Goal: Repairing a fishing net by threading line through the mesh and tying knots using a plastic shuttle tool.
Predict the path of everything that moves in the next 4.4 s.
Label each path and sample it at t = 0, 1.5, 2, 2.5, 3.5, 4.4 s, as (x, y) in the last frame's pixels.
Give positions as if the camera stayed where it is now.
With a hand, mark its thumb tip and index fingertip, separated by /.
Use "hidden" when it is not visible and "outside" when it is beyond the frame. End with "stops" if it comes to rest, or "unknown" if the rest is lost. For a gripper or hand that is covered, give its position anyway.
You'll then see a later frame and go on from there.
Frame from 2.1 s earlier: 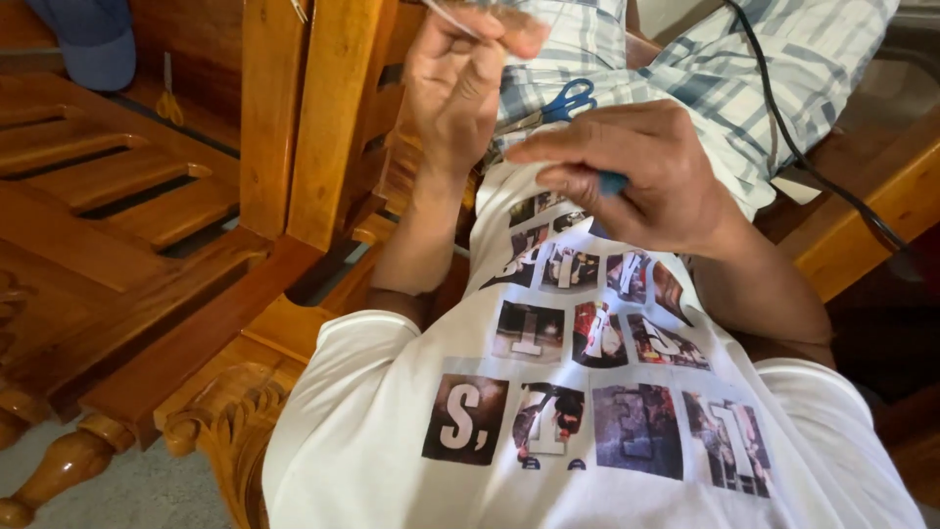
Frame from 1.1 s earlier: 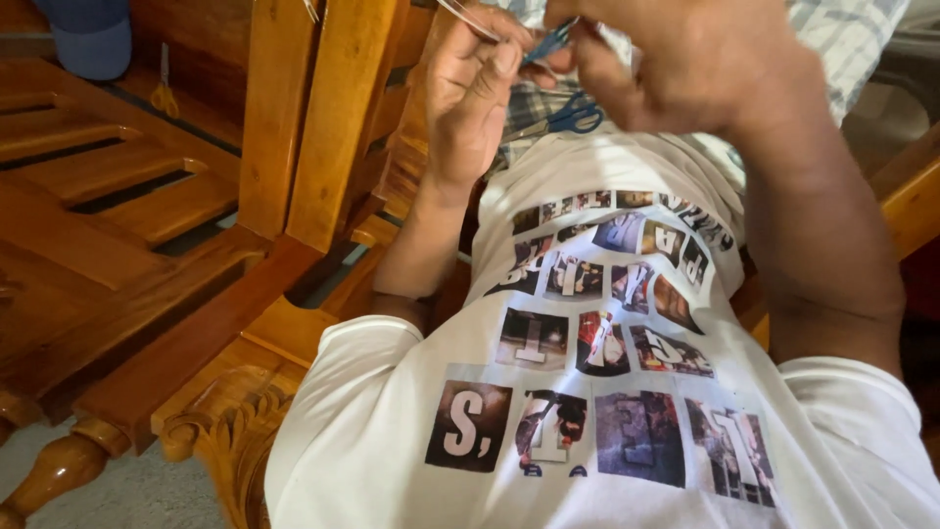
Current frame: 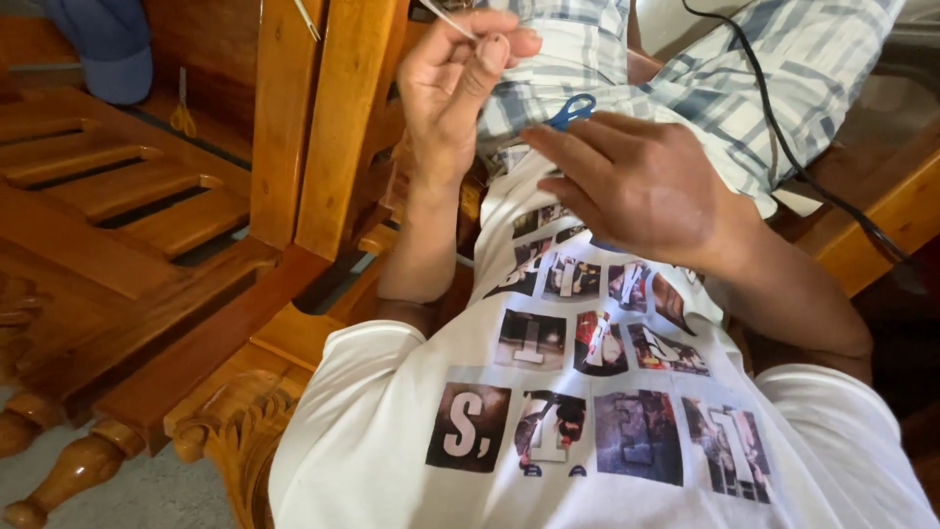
blue plastic netting shuttle: hidden (600, 16) (616, 24) (537, 61) hidden (590, 74)
clear fishing net with white edge line: (452, 22) (458, 27) (451, 27) (478, 17) (465, 32) (469, 30)
left hand: (499, 51)/(511, 25) (455, 23)/(480, 47) (507, 52)/(505, 41) (521, 68)/(520, 37) (510, 71)/(509, 54) (516, 67)/(521, 42)
right hand: (535, 177)/(534, 131) (566, 12)/(559, 36) (635, 31)/(620, 29) (542, 51)/(540, 30) (695, 86)/outside (570, 47)/(570, 51)

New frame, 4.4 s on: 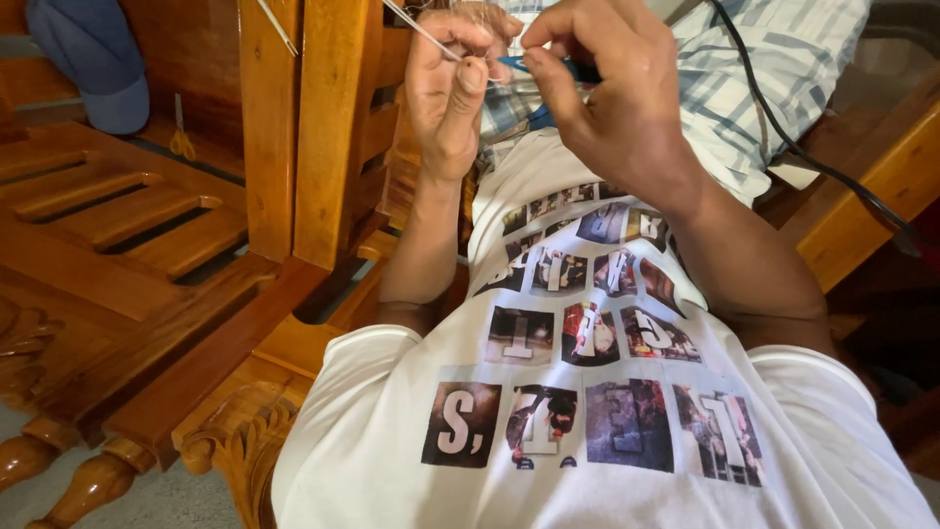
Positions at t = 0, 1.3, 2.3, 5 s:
blue plastic netting shuttle: (555, 68) (583, 61) (682, 30) hidden
left hand: (477, 67)/(483, 42) (490, 61)/(462, 24) (493, 69)/(497, 68) (441, 56)/(460, 67)
right hand: (533, 42)/(532, 46) (569, 70)/(554, 50) (579, 55)/(553, 56) (607, 0)/(588, 32)

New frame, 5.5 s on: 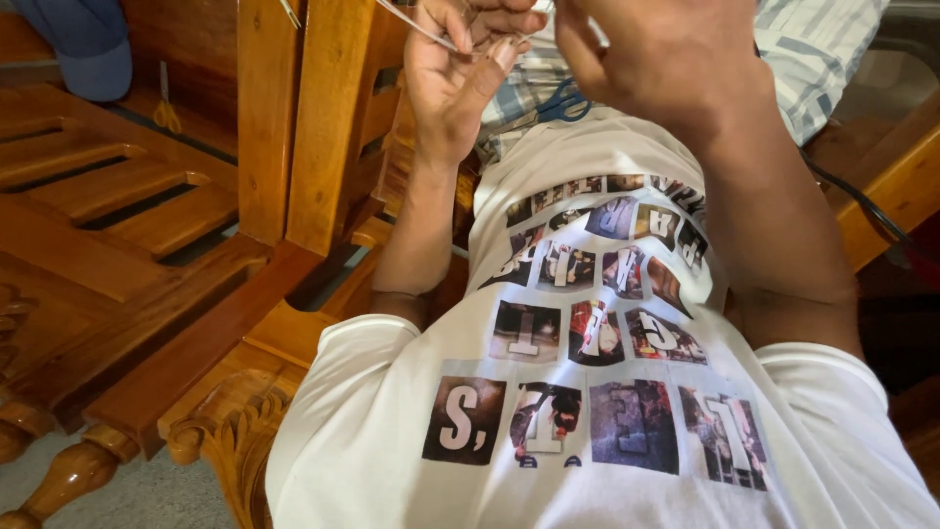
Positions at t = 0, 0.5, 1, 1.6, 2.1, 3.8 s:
blue plastic netting shuttle: hidden hidden (750, 201) (524, 99) (500, 77) (617, 88)
clear fishing net with white edge line: (426, 32) (405, 15) (406, 40) (422, 49) (432, 55) hidden
left hand: (509, 50)/(475, 46) (509, 42)/(469, 45) (461, 80)/(476, 55) (501, 76)/(487, 73) (514, 72)/(484, 71) (470, 20)/(480, 41)

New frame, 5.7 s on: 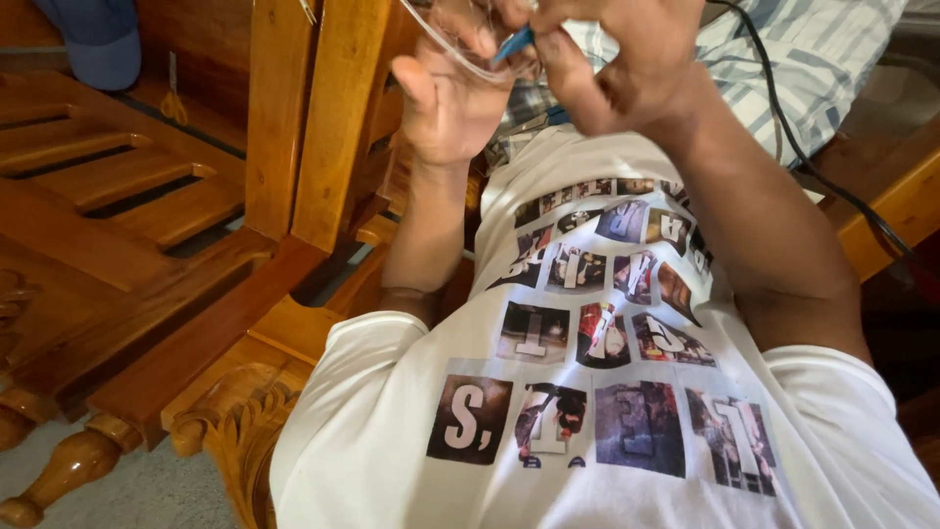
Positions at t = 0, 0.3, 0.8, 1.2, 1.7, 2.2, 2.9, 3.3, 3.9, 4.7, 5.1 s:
blue plastic netting shuttle: (514, 44) (539, 37) (542, 95) (545, 143) (570, 67) (582, 109) (594, 106) (600, 105) (614, 78) (478, 78) (406, 77)
clear fishing net with white edge line: (448, 47) (433, 40) (402, 66) (414, 39) (454, 20) (413, 37) (409, 60) (421, 50) (377, 37) outside outside
left hand: (403, 66)/(488, 55) (425, 118)/(495, 50) (501, 103)/(467, 26) (536, 116)/(497, 26) (512, 11)/outside (485, 24)/(487, 9) (500, 65)/(504, 48) (493, 58)/(497, 39) (452, 39)/(452, 22) outside outside
right hand: (556, 39)/(546, 28) (502, 88)/(489, 66) (518, 205)/(509, 199) (548, 138)/(545, 87) (553, 119)/(549, 118) (582, 106)/(572, 103) (684, 126)/(677, 141) (574, 125)/(566, 93) (545, 94)/(518, 104) outside (462, 183)/(462, 86)

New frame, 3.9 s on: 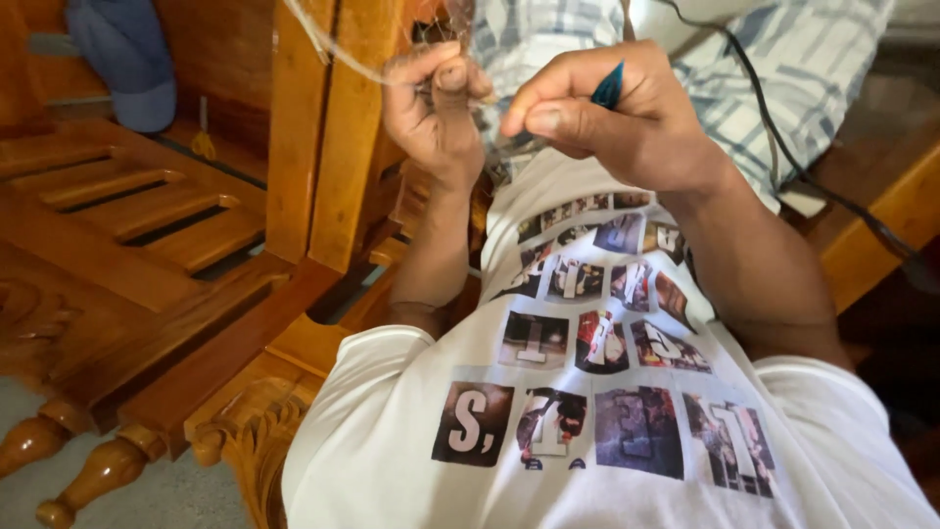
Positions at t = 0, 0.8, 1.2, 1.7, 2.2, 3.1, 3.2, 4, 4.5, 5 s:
blue plastic netting shuttle: (595, 97) (470, 101) (405, 103) (362, 153) (403, 111) (409, 49) (404, 55) (406, 101) stops
small blue-handled scissors: hidden hidden hidden hidden (657, 82) (657, 32) (665, 24) outside outside outside
clear fishing net with white edge line: (382, 71) outside outside outside (468, 9) outside outside outside outside outside
left hand: (450, 69)/(449, 55) outside outside (339, 55)/outside (435, 32)/outside outside outside (465, 23)/outside (462, 27)/outside (468, 22)/outside
right hand: (532, 113)/(509, 124) outside (457, 195)/(454, 108) (533, 142)/(528, 124) (610, 27)/(601, 9) outside outside outside outside outside

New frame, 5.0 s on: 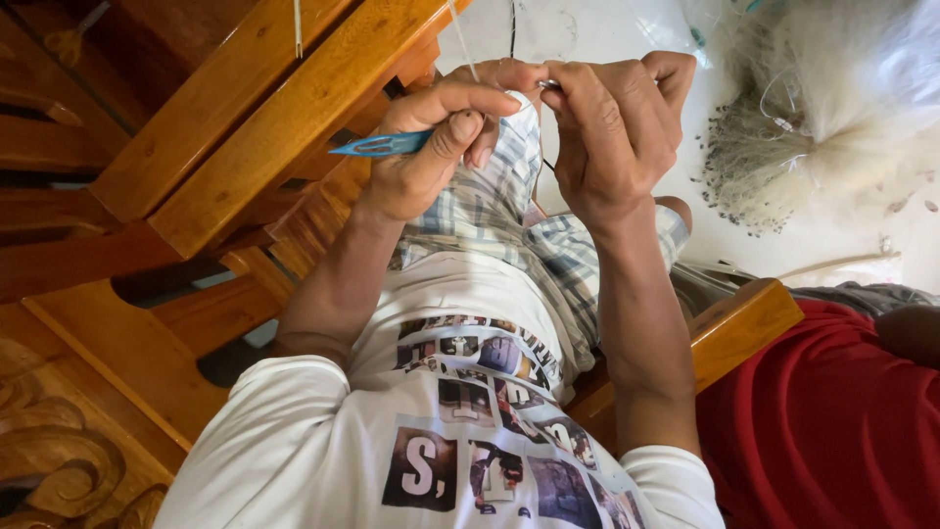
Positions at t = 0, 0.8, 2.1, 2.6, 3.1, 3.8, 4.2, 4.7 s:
blue plastic netting shuttle: (388, 144) (267, 37) outside (595, 57) (673, 94) (778, 143) (782, 149) (772, 150)
small blue-handled scissors: (555, 85) hidden (469, 225) stops
clear fishing net with white edge line: (467, 51) outside outside outside outside (495, 57) (468, 71) (745, 134)
left hand: (472, 120)/(515, 110) outside outside outside outside (433, 38)/(416, 30) (408, 53)/(344, 7) outside
right hand: (552, 91)/(553, 72) (446, 175)/(439, 171) outside (625, 22)/outside unknown

